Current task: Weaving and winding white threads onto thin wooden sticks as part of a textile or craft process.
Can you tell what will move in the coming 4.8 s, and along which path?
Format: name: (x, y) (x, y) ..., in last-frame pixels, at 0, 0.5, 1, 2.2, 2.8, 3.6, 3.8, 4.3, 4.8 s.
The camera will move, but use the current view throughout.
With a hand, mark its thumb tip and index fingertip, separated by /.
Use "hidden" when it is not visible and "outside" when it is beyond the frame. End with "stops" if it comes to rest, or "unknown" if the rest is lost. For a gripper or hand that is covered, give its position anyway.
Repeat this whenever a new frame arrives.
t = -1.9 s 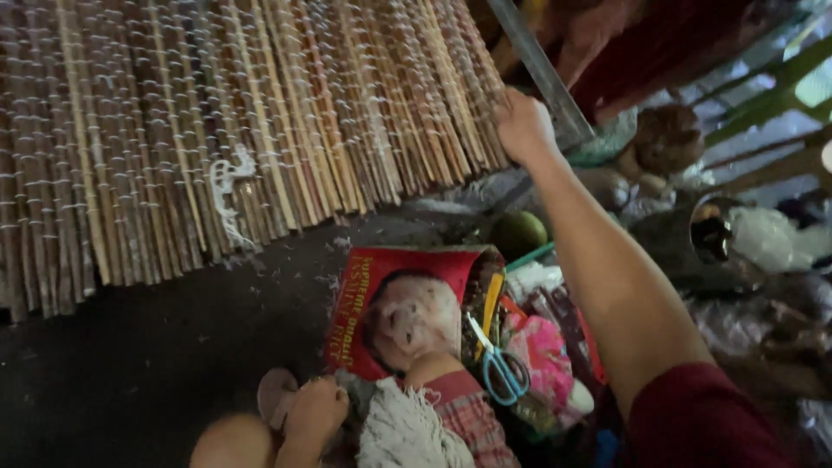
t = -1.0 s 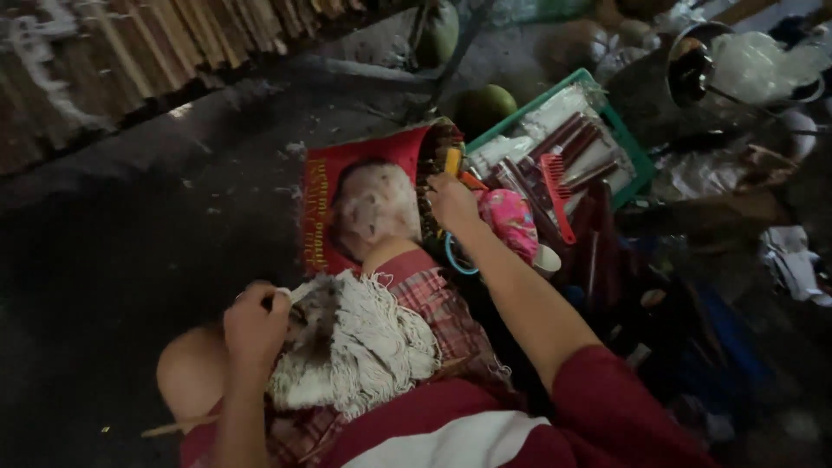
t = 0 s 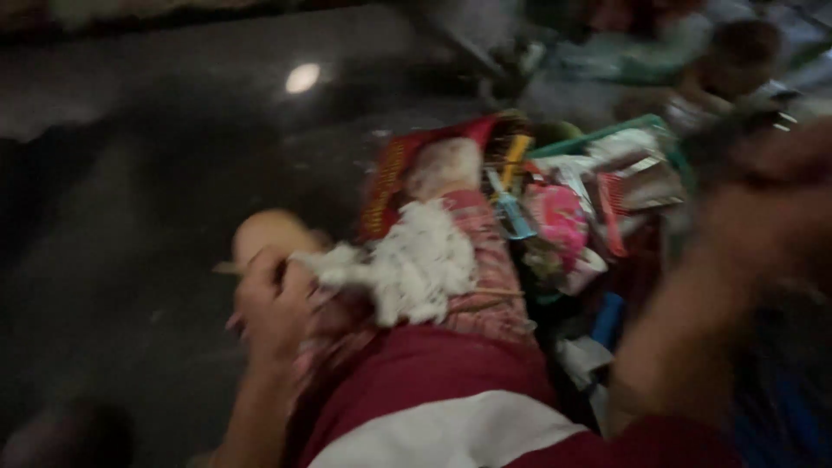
long thin wooden stick: (494, 178) (473, 234) (440, 320) (440, 325) (272, 224) (494, 140) (475, 144) (353, 148) outside
small bunch of white threads: (307, 263) (280, 285) (294, 298) (356, 306) (380, 276) (470, 164) (473, 167) (392, 205) (353, 407)
left hand: (295, 264)/(305, 264) (270, 281)/(275, 279) (281, 302)/(291, 289) (354, 305)/(358, 296) (387, 300)/(382, 303) (375, 316)/(381, 330) (378, 318)/(384, 325) (381, 321)/(391, 334) (331, 291)/(351, 290)
right hand: (755, 134)/(715, 139) (452, 276)/(443, 263) (386, 317)/(369, 309) (390, 306)/(383, 303) (422, 291)/(415, 287) (463, 235)/(462, 196) (447, 241)/(444, 206) (441, 239)/(427, 218) (391, 423)/(395, 412)

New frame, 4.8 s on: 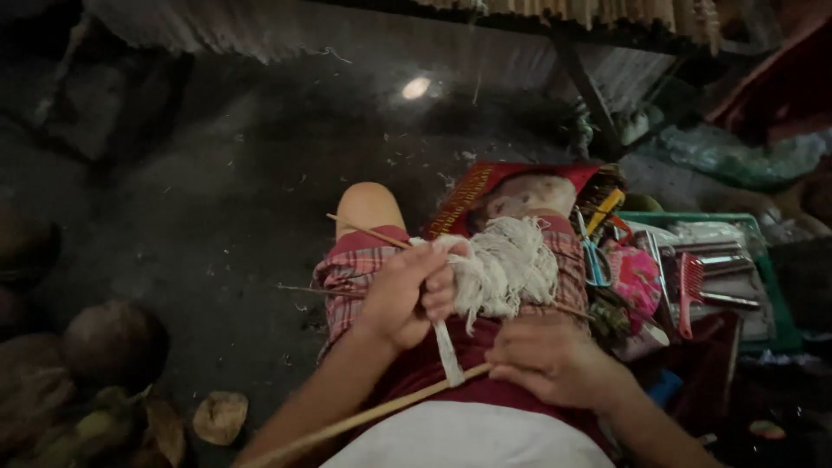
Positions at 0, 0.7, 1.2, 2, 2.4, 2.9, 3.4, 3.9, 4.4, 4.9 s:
long thin wooden stick: (387, 408) (391, 414) (396, 220) (406, 253) (263, 131) (351, 192) (416, 212) (431, 219) (426, 225) (401, 237)
small bunch of white threads: (446, 351) (424, 315) (497, 238) (441, 244) (281, 149) (364, 211) (476, 229) (478, 226) (475, 231) (454, 233)
left hand: (445, 248)/(462, 252) (374, 162)/(391, 166) (451, 270)/(457, 258) (418, 256)/(409, 260) (323, 169)/(337, 168) (281, 181)/(285, 181) (471, 210)/(437, 217) (474, 218)/(438, 227) (476, 220)/(427, 244) (454, 226)/(422, 240)
right hand: (487, 370)/(488, 364) (488, 372)/(488, 371) (527, 251)/(523, 245) (579, 213)/(579, 205) (442, 307)/(427, 288) (568, 239)/(558, 228) (518, 234)/(520, 231) (498, 227)/(489, 225) (506, 215)/(496, 221) (482, 231)/(479, 229)

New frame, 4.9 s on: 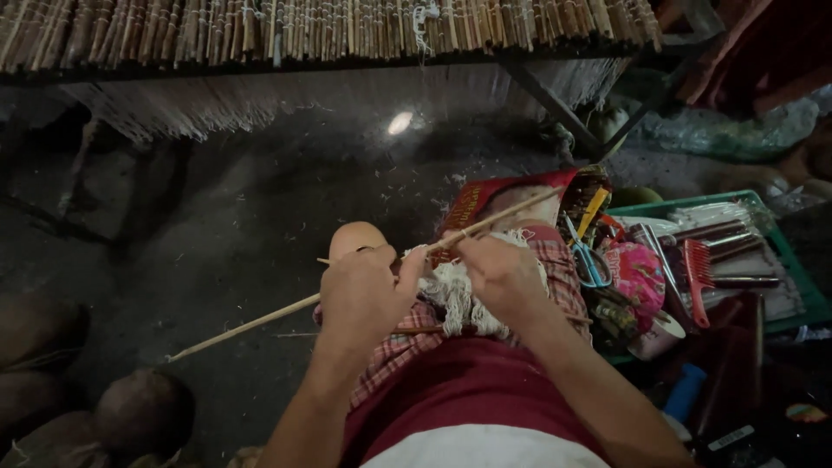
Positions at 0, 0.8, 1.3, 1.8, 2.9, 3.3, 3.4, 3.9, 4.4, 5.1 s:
long thin wooden stick: (373, 273) (291, 307) (245, 327) (244, 315) (243, 320) (219, 326) (217, 327) (203, 330) (193, 339) (23, 360)
small bunch of white threads: (426, 260) (415, 317) (392, 318) (367, 319) (319, 307) (302, 313) (299, 314) (276, 319) (277, 316) (162, 266)
left hand: (419, 255)/(396, 272) (355, 289)/(379, 289) (311, 299)/(349, 286) (319, 291)/(342, 271) (270, 292)/(267, 315) (265, 289)/(241, 326) (261, 288)/(238, 326) (240, 292)/(228, 330) (233, 303)/(220, 338) (90, 292)/(88, 342)
right hand: (455, 253)/(454, 251) (441, 218)/(428, 206) unknown

